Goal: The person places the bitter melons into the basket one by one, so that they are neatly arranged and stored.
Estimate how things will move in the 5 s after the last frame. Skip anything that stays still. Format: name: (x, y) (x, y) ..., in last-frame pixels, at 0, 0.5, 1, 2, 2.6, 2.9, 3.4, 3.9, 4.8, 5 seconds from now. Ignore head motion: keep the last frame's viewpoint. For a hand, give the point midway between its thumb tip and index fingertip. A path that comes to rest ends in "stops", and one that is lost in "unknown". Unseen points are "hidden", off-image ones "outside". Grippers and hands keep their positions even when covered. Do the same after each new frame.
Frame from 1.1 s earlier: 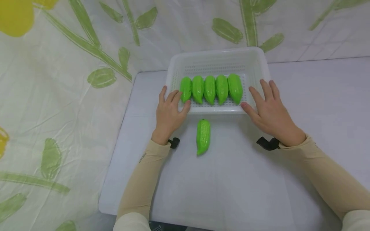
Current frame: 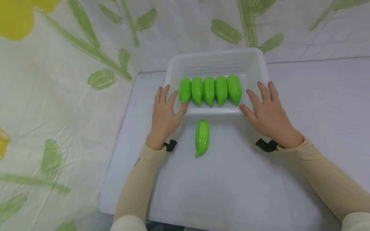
green bitter melon: (202, 137) (202, 137) (202, 137) (203, 136) (203, 137) (205, 139) (210, 138) (219, 125) (236, 94) (238, 88)
left hand: (179, 99) (189, 120) (203, 133) (207, 133) (207, 134) (208, 135) (216, 135) (224, 119) (240, 83) (243, 77)

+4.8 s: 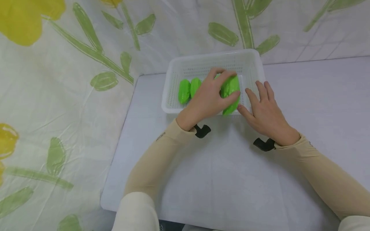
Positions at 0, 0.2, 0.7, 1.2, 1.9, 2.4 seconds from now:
green bitter melon: (231, 94) (233, 88) (240, 77) (246, 71) (246, 80) (245, 82)
left hand: (235, 84) (237, 77) (245, 65) (252, 59) (252, 74) (252, 76)

